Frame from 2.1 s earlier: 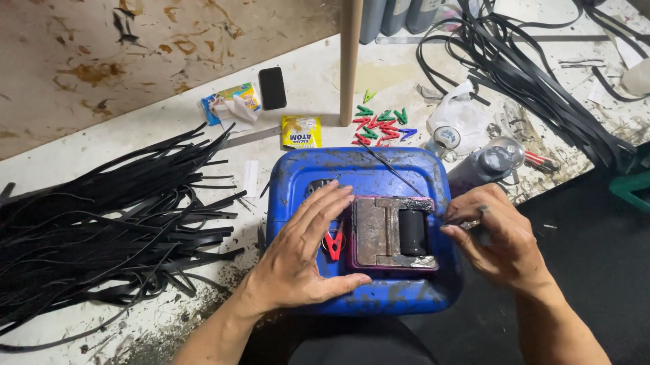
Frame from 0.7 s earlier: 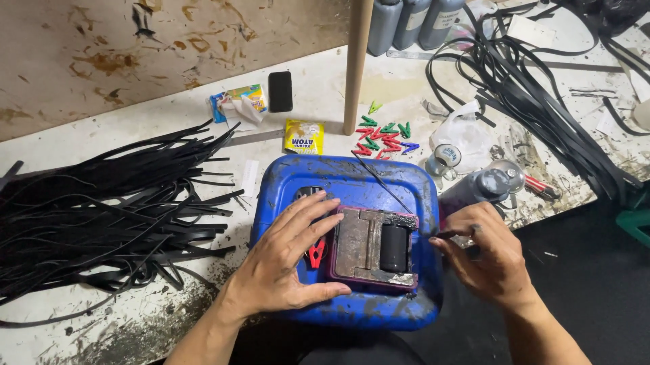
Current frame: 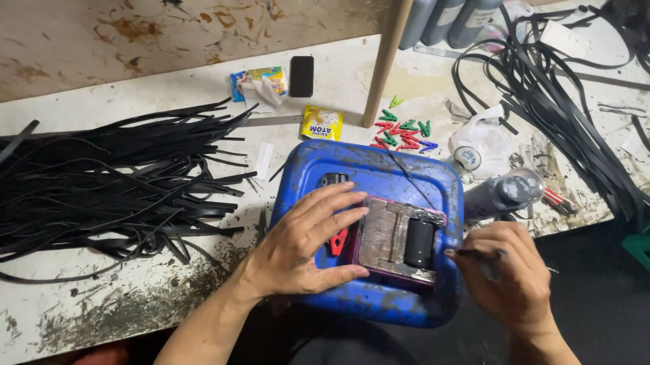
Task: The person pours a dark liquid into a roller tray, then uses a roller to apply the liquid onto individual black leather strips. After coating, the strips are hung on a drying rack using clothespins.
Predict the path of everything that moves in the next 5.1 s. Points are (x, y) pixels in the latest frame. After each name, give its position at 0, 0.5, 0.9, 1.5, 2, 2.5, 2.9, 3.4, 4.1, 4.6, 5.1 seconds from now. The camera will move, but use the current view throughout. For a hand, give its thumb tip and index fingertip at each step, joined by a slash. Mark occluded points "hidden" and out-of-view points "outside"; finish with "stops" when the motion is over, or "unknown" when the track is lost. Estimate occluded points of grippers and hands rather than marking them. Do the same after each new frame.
black leather strip: hidden hidden hidden (182, 217) (182, 234) (151, 264) (107, 240) (372, 242) (274, 192) (273, 199) (374, 235)
left hand: (367, 274)/(365, 211) (214, 276)/(206, 276) (158, 242)/(165, 245) (181, 225)/(180, 223) (166, 242)/(171, 242) (145, 275)/(149, 259) (194, 290)/(196, 292) (347, 251)/(338, 240) (392, 242)/(391, 239) (397, 250)/(399, 249) (355, 245)/(347, 244)
right hand: (450, 249)/(468, 253) (328, 330)/(336, 324) (158, 257)/(165, 257) (164, 229)/(176, 226) (202, 227)/(207, 217) (199, 260)/(205, 252) (219, 294)/(216, 281) (397, 255)/(399, 250) (411, 235)/(421, 242) (426, 239)/(441, 250) (406, 240)/(411, 235)

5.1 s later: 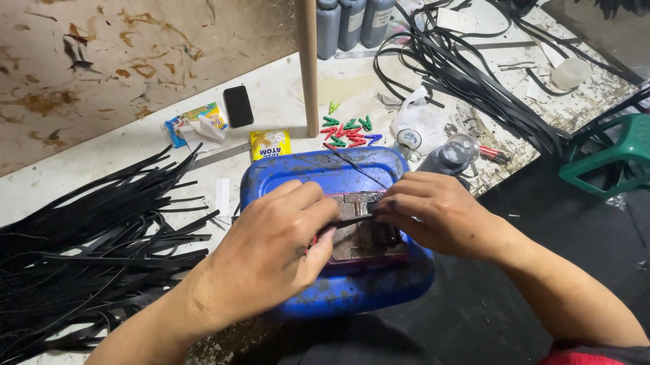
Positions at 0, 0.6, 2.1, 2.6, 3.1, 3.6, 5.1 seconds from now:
black leather strip: (347, 220) (349, 221) (322, 220) (329, 220) (251, 231) stops
left hand: (332, 233)/(324, 234) (330, 228)/(331, 225) (304, 229)/(306, 223) (313, 230)/(315, 225) (348, 223)/(346, 219) (363, 222)/(364, 220) (363, 226)/(364, 226)
right hand: (377, 217)/(380, 212) (390, 219)/(394, 217) (361, 219)/(361, 209) (369, 216)/(374, 212) (403, 214)/(409, 211) (413, 216)/(412, 212) (428, 216)/(433, 212)

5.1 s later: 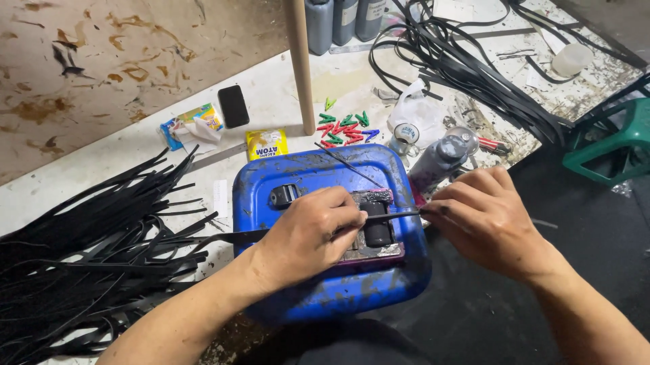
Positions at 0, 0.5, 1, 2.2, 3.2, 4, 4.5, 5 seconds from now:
black leather strip: (249, 237) (250, 239) (256, 234) (379, 220) (383, 221) (390, 223) (396, 223) (399, 222)
right hand: (423, 215)/(428, 210) (406, 221)/(412, 211) (395, 220)/(397, 215) (434, 223)/(439, 222) (412, 222)/(416, 217) (427, 223)/(433, 222) (429, 223)/(433, 223) (421, 228)/(428, 222)

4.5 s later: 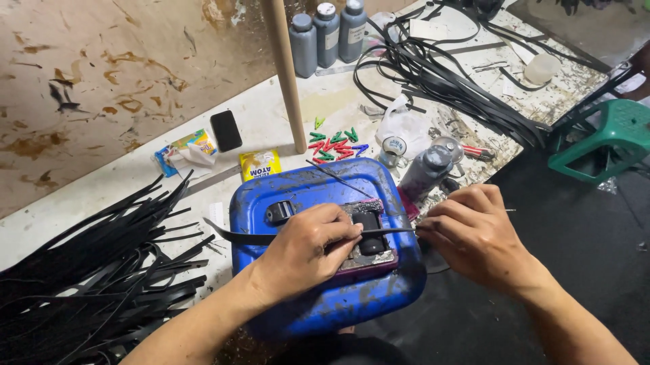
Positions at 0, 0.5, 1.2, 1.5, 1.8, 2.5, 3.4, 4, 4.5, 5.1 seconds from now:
black leather strip: (386, 231) (389, 231) (371, 232) (386, 232) (370, 231) (386, 230) (370, 229) (373, 229) (394, 226) (419, 223)
right hand: (418, 229)/(421, 229) (411, 235)/(417, 228) (378, 236)/(384, 226) (411, 234)/(428, 228) (376, 234)/(388, 225) (406, 232)/(429, 226) (378, 232)/(388, 225) (385, 227)/(394, 221) (422, 222)/(433, 220) (449, 218)/(461, 218)

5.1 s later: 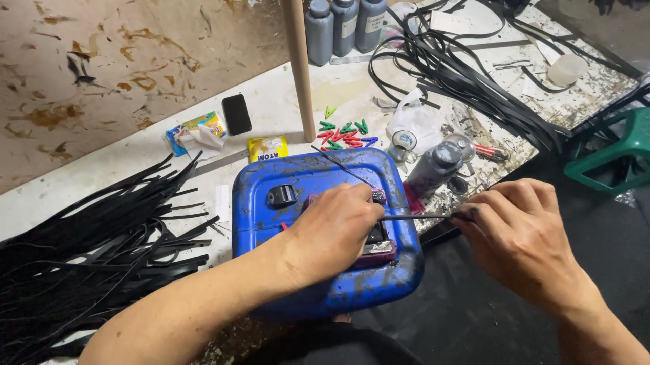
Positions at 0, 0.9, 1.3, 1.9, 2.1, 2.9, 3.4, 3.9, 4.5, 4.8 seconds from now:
black leather strip: (421, 216) (454, 211) (453, 212) (473, 209) (487, 211) (481, 224) (441, 271) (359, 328) outside outside
left hand: (356, 222)/(360, 230) (385, 216)/(388, 218) (387, 216)/(398, 217) (408, 213)/(412, 212) (415, 211)/(426, 195) (383, 222)/(377, 225) (293, 295)/(293, 299) (199, 359)/(206, 328) outside outside
right hand: (452, 213)/(465, 214) (481, 216)/(502, 222) (487, 211)/(495, 225) (502, 223)/(517, 220) (527, 234)/(545, 228) (510, 242)/(524, 237) (471, 284)/(482, 285) (388, 338)/(394, 340) outside outside

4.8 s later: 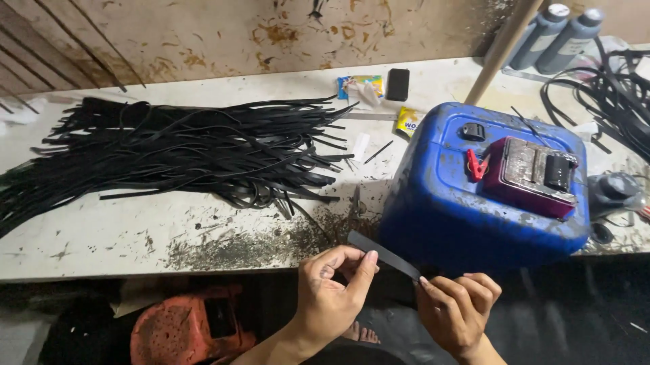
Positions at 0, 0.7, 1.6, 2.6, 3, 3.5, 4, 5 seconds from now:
black leather strip: (396, 263) (351, 286) (332, 307) (190, 352) outside outside outside outside
left hand: (374, 255)/(372, 269) (360, 293)/(342, 324) (306, 299)/(305, 308) outside outside outside outside outside
right hand: (418, 280)/(425, 289) (358, 292)/(360, 286) (373, 313)/(373, 305) (223, 342)/outside outside (164, 358)/outside outside (220, 352)/(225, 360)

